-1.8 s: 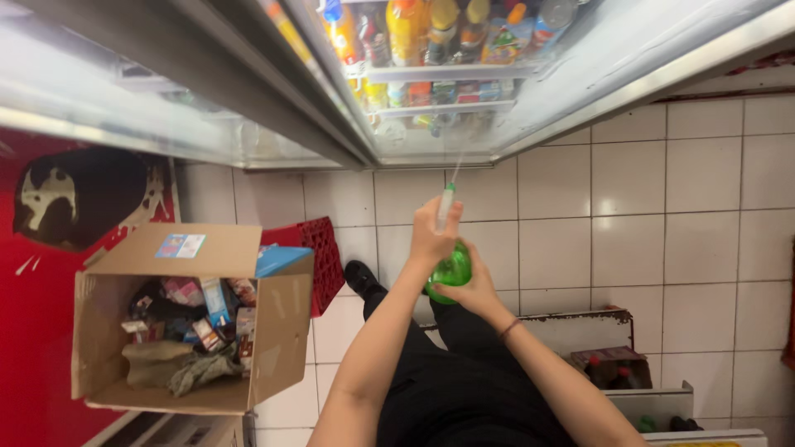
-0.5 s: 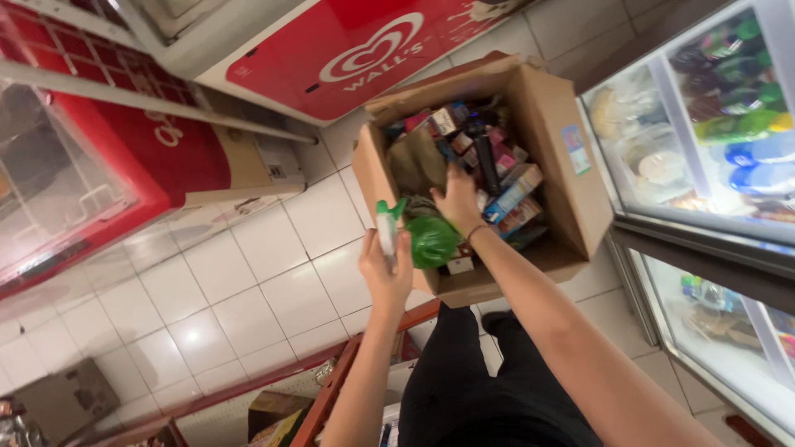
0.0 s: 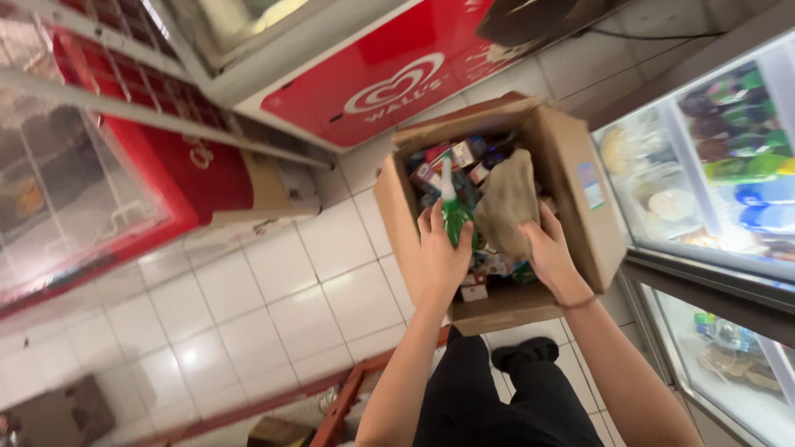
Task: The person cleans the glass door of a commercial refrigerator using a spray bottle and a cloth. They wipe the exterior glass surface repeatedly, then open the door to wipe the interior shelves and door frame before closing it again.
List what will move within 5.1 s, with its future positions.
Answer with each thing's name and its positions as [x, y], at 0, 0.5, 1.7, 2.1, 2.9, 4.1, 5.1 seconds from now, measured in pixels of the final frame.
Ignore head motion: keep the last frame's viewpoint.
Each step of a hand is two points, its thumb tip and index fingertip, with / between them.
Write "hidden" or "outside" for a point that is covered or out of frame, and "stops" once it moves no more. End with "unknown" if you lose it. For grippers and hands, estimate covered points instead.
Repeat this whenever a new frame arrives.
green spray bottle: [455, 219] [505, 264] hidden hidden hidden hidden hidden
folded brown cloth: [507, 205] [711, 322] hidden hidden hidden hidden hidden
left hand: [467, 218]/[438, 196] [667, 350]/[664, 274] unknown
right hand: [522, 224]/[515, 199] [739, 364]/[719, 305] unknown

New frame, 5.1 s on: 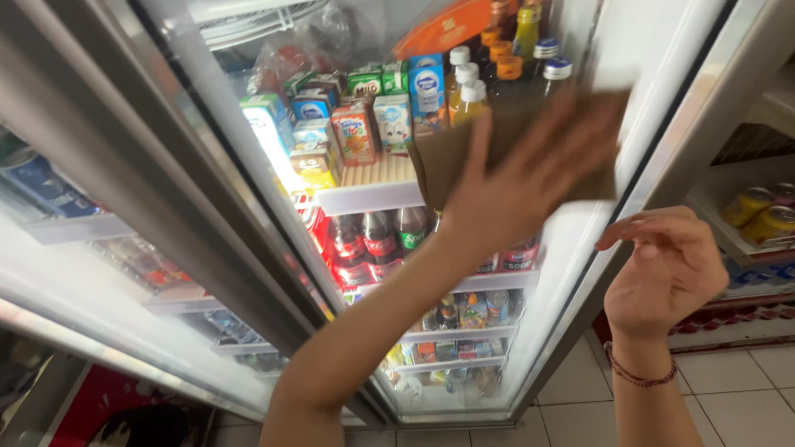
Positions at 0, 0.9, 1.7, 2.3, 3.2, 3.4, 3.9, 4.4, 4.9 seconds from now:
folded brown cloth: [522, 151] [353, 232] [334, 212] [393, 334] [525, 248] [545, 266] [563, 247] [562, 312] [611, 231]
left hand: [539, 182]/[588, 153] [381, 236]/[397, 208] [361, 246]/[358, 216] [402, 337]/[427, 325] [541, 273]/[573, 248] [565, 278]/[603, 259] [587, 258]/[634, 241] [571, 320]/[616, 310] [622, 248]/[667, 219]
right hand: [654, 238]/[637, 227] [466, 254]/[458, 249] [441, 300]/[434, 295] [478, 353]/[473, 349] [594, 354]/[587, 352] [634, 348]/[626, 346] [648, 326]/[641, 323] [677, 318]/[665, 315] [683, 315]/[668, 314]

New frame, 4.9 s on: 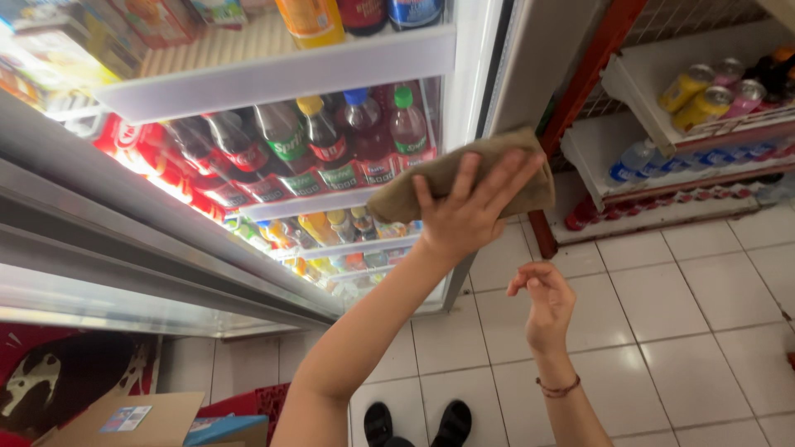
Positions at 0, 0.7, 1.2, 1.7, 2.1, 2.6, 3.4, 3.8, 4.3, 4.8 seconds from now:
folded brown cloth: [466, 183] [439, 218] [382, 285] [315, 259] [267, 283] [250, 283] [349, 324] [345, 295] [400, 328] [461, 309]
left hand: [481, 201]/[522, 173] [462, 230]/[498, 215] [381, 284]/[413, 274] [340, 262]/[356, 247] [291, 278]/[300, 264] [293, 284]/[287, 269] [362, 323]/[372, 317] [370, 299]/[364, 289] [407, 322]/[423, 322] [462, 310]/[482, 312]
right hand: [531, 277]/[519, 274] [523, 292]/[512, 292] [474, 312]/[465, 312] [403, 325]/[398, 326] [380, 346]/[375, 347] [371, 335]/[366, 337] [408, 326]/[409, 320] [436, 333]/[440, 327] [461, 334]/[462, 329] [483, 331]/[485, 327]

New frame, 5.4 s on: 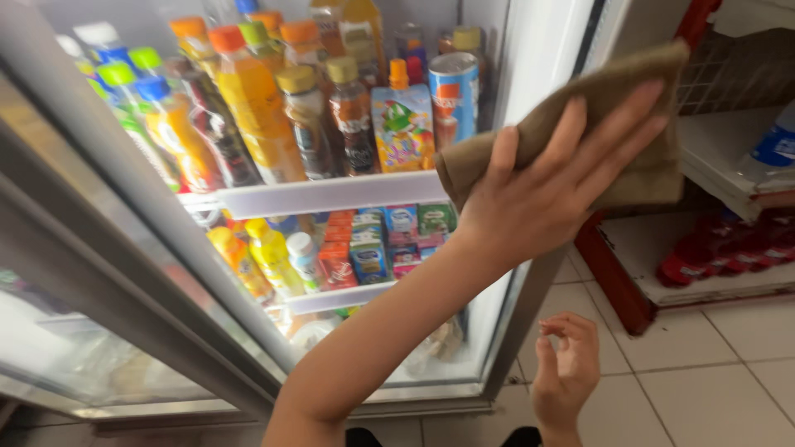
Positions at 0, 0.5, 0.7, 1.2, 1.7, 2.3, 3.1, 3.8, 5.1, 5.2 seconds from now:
folded brown cloth: [571, 139] [461, 298] [447, 163] [411, 371] [480, 330] [364, 292] [271, 297] [240, 296] [281, 347] [297, 340]
left hand: [549, 177]/[617, 131] [475, 305]/[504, 288] [460, 201]/[491, 165] [413, 374]/[442, 366] [488, 340]/[512, 322] [378, 311]/[388, 295] [293, 311]/[291, 294] [273, 299]/[244, 285] [301, 363]/[285, 341] [322, 360]/[314, 338]
right hand: [544, 334]/[548, 325] [552, 349]/[553, 341] [550, 346]/[552, 338] [528, 384]/[526, 378] [499, 396]/[498, 393] [438, 400]/[435, 397] [354, 393]/[351, 392] [345, 404]/[343, 402] [400, 407]/[397, 405] [409, 403]/[405, 400]

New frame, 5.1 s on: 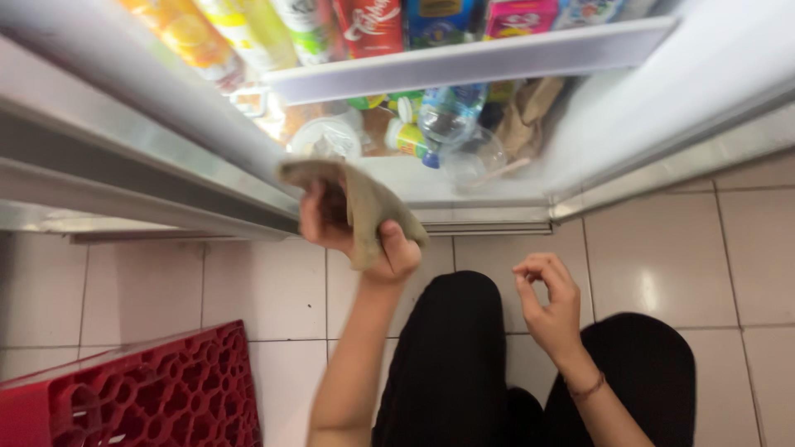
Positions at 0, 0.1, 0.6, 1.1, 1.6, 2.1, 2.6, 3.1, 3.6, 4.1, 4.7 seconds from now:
folded brown cloth: [355, 206] [383, 196] [456, 241] [512, 257] outside [567, 237] outside hidden hidden hidden hidden
left hand: [393, 231]/[358, 196] [424, 226]/[412, 194] [452, 245]/[470, 230] [506, 262]/[517, 247] [750, 231]/outside [544, 253]/[553, 238] outside unknown
right hand: [520, 277]/[516, 274] [533, 273]/[529, 270] [585, 281]/[582, 279] [659, 290]/[651, 287] [678, 294]/[667, 289] [710, 303]/[701, 297] outside unknown

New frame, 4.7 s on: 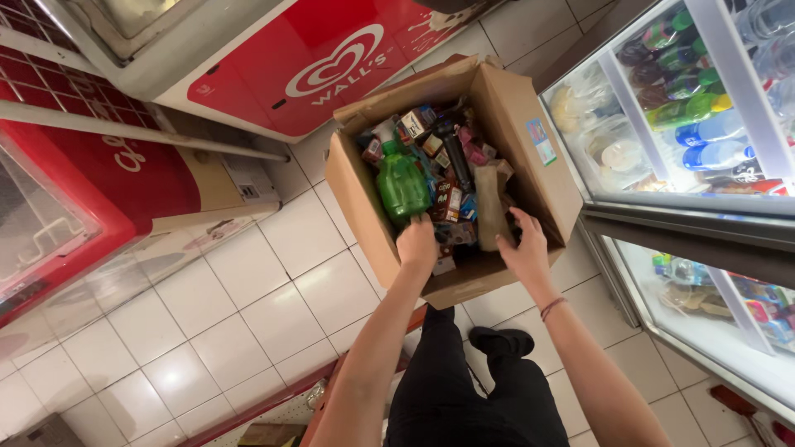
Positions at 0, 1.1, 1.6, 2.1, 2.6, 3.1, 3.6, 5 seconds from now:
folded brown cloth: [493, 206] [533, 282] [533, 282] hidden hidden hidden hidden hidden
left hand: [428, 235]/[426, 221] outside unknown
right hand: [499, 238]/[512, 209] outside outside unknown

